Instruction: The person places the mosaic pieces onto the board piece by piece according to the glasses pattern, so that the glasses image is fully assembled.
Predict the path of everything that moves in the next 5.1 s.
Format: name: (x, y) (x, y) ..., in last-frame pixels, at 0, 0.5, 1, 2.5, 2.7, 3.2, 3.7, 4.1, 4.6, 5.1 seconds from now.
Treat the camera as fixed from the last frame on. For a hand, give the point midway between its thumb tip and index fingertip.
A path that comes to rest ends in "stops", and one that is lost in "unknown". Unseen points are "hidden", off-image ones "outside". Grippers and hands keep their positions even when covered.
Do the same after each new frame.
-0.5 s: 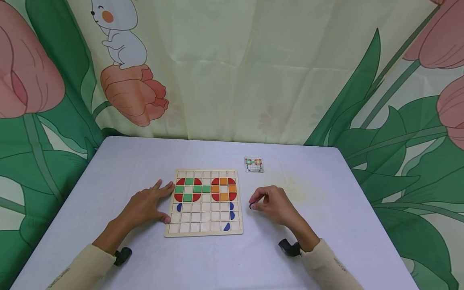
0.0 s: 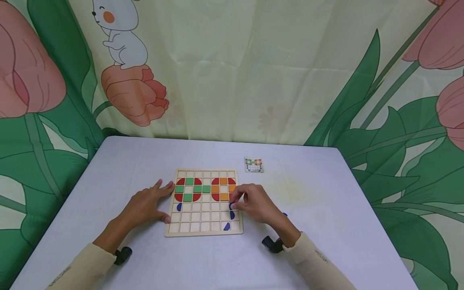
blue semicircle mosaic piece: (231, 207) (213, 207) (195, 209) (178, 217) stops
right hand: (232, 207) (215, 209) (196, 211) (178, 216) (179, 216) (181, 213) (199, 209) (224, 206) (252, 205) (276, 206)

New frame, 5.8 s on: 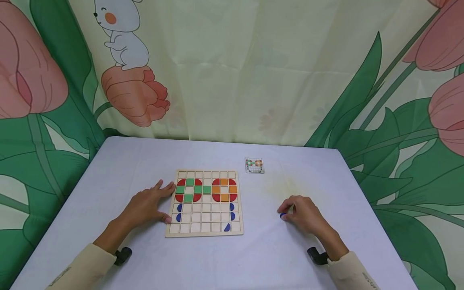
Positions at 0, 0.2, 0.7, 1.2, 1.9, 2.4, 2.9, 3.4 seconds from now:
blue semicircle mosaic piece: (283, 215) (282, 215) (269, 209) (247, 207) (224, 208) (205, 212) (191, 220) (186, 228)
right hand: (284, 217) (284, 218) (270, 213) (249, 208) (225, 211) (205, 214) (191, 223) (184, 226)

